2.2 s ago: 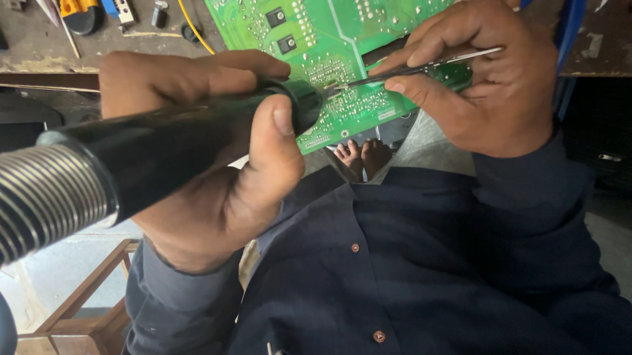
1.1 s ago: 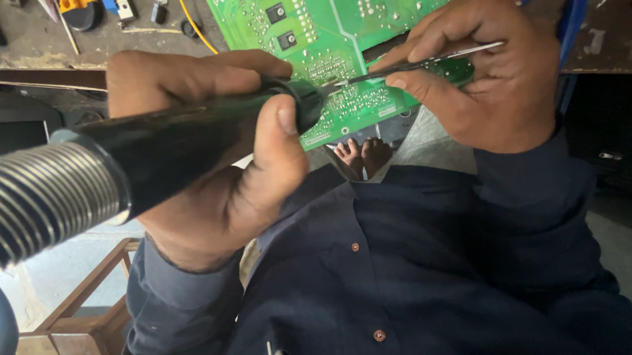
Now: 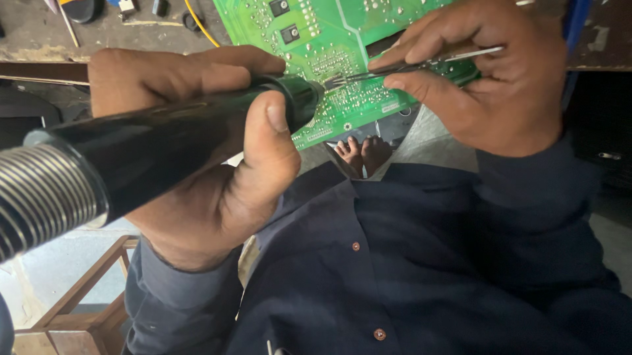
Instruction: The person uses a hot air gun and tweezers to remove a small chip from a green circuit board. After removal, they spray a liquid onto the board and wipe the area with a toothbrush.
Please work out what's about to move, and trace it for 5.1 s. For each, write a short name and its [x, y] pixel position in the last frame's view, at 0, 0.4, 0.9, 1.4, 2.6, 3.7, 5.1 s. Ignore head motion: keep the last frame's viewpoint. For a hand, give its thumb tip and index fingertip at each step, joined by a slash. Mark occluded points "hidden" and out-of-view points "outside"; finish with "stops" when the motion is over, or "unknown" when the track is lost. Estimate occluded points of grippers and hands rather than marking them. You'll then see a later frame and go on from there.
black hot air gun: [166, 146] [180, 147] [171, 144] [170, 144] [194, 141] [193, 138] [159, 135]
metal tweezers: [417, 66] [421, 68] [413, 67] [442, 60] [444, 56] [446, 58] [404, 67]
left hand: [286, 108]/[225, 100] [297, 107]/[246, 102] [291, 111]/[231, 100] [299, 106]/[228, 96] [308, 106]/[251, 87] [310, 102]/[248, 90] [280, 104]/[219, 89]
right hand: [397, 74]/[423, 60] [399, 75]/[426, 61] [396, 75]/[421, 63] [419, 67]/[447, 54] [419, 63]/[445, 54] [421, 66]/[453, 50] [387, 74]/[409, 63]

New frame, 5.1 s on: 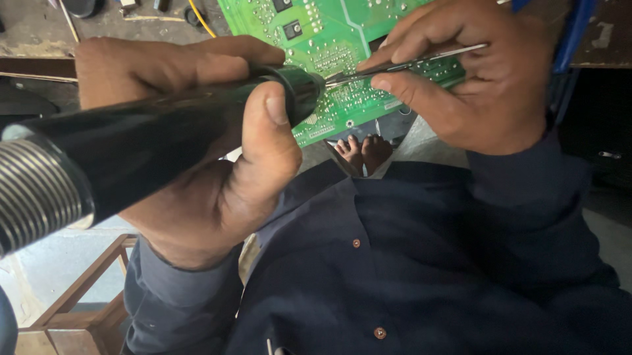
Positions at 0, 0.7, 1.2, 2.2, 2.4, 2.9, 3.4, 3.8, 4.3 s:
metal tweezers: [407, 64] [445, 55] [440, 53] [420, 65] [413, 65] [419, 63] [433, 58] [442, 50] [442, 52]
left hand: [283, 103]/[220, 87] [297, 107]/[231, 90] [297, 105]/[228, 92] [286, 108]/[219, 89] [287, 108]/[220, 92] [286, 108]/[217, 91] [294, 109]/[220, 95] [285, 108]/[224, 92] [295, 102]/[235, 87]
right hand: [389, 71]/[412, 60] [421, 63]/[453, 50] [415, 62]/[442, 51] [403, 72]/[426, 57] [396, 72]/[421, 58] [400, 71]/[425, 56] [414, 67]/[441, 52] [419, 61]/[441, 49] [414, 60]/[438, 51]

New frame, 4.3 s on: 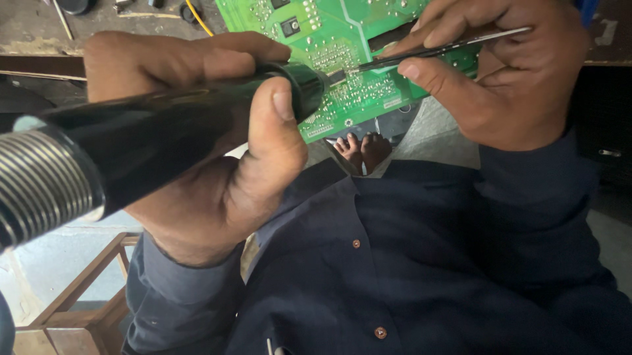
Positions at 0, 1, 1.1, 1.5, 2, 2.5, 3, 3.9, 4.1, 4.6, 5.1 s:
black hot air gun: [165, 129] [164, 131] [164, 132] [159, 133] [162, 137] [165, 134] [163, 135] [192, 114] [196, 116] [196, 119] [176, 132]
metal tweezers: [440, 49] [438, 50] [438, 50] [441, 49] [432, 55] [435, 55] [423, 59] stops
left hand: [293, 99]/[232, 84] [289, 103]/[223, 86] [292, 101]/[221, 87] [294, 98]/[227, 85] [289, 107]/[224, 90] [290, 101]/[224, 84] [288, 104]/[223, 88] [311, 89]/[268, 87] [314, 79]/[274, 77] [303, 85]/[247, 70] [296, 102]/[263, 110]
right hand: [412, 58]/[436, 49] [411, 58]/[436, 49] [409, 60]/[435, 49] [413, 56]/[437, 46] [409, 62]/[437, 53] [412, 63]/[440, 50] [401, 69]/[429, 54] stops

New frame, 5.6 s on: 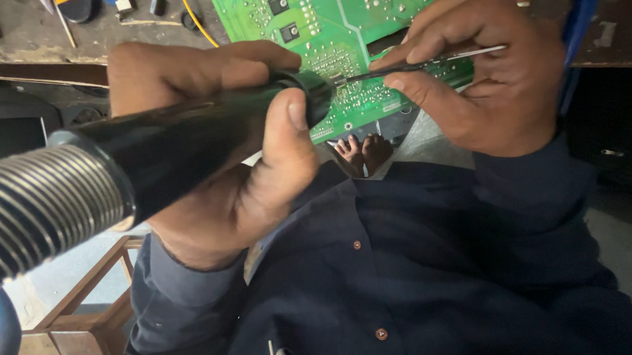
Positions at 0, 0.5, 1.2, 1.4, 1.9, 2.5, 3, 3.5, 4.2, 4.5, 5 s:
black hot air gun: [190, 145] [202, 151] [265, 244] [260, 255] [225, 241] [206, 223] [207, 211] [202, 215] [199, 215] [195, 213] [193, 209]
metal tweezers: [421, 65] [423, 66] [418, 66] [418, 67] [441, 55] [439, 58] [429, 58] [438, 59] stops
left hand: [313, 98]/[257, 88] [307, 109]/[250, 86] [330, 218]/[271, 185] [326, 226]/[266, 196] [311, 195]/[233, 162] [298, 177]/[219, 153] [303, 168]/[222, 141] [301, 168]/[218, 141] [303, 166]/[217, 140] [296, 169]/[210, 139] [291, 160]/[210, 143]
right hand: [399, 72]/[425, 57] [402, 71]/[427, 59] [396, 72]/[423, 61] [398, 71]/[424, 55] [414, 62]/[445, 54] [419, 64]/[453, 48] [408, 63]/[439, 49] [417, 64]/[442, 52] stops

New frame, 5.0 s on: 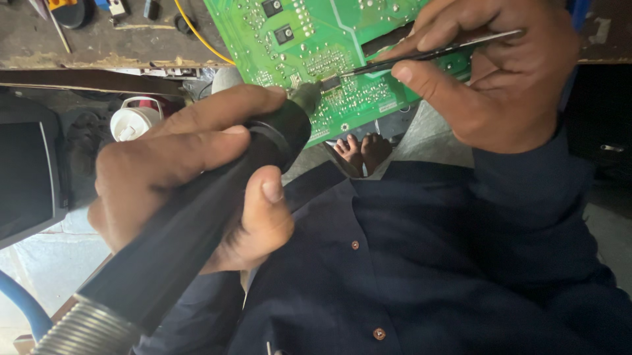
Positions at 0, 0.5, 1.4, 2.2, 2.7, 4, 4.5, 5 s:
black hot air gun: [193, 214] [196, 212] [194, 210] [208, 200] hidden hidden hidden hidden
metal tweezers: [431, 54] [426, 59] [416, 63] [417, 64] [407, 62] [520, 104] [443, 162] hidden
left hand: [291, 160]/[207, 146] [297, 157]/[214, 146] [291, 152]/[209, 146] [310, 149]/[228, 131] outside outside [261, 172]/[261, 161] [122, 75]/[112, 51]
right hand: [406, 58]/[434, 46] [402, 66]/[426, 49] [393, 71]/[422, 55] [393, 72]/[422, 57] [399, 70]/[419, 55] [484, 107]/[539, 88] [447, 180]/[468, 162] [360, 203]/[386, 172]

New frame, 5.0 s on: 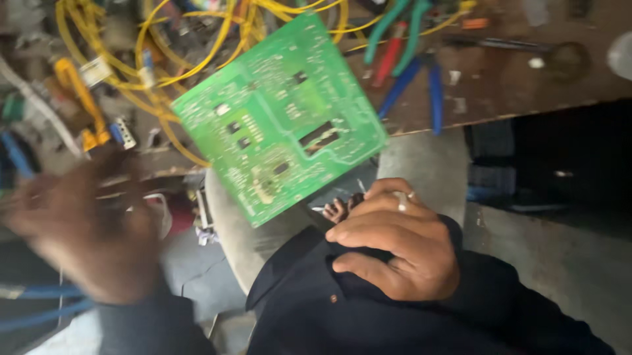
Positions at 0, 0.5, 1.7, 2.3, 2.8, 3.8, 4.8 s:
clear spray bottle with white nozzle: [621, 51] [621, 51] [353, 218] [339, 221] [337, 224] [337, 229] [399, 232]
left hand: [132, 184]/[125, 169] [120, 154]/[94, 138] [214, 223]/[187, 208] [236, 222]/[211, 203] [250, 221]/[225, 200] [271, 201]/[270, 185] [254, 198]/[234, 176]
right hand: [334, 263]/[348, 231] [531, 148]/[617, 138] [371, 228]/[343, 161] [353, 224]/[329, 149] [348, 229]/[322, 152] [339, 224]/[318, 147] [386, 261]/[404, 181]

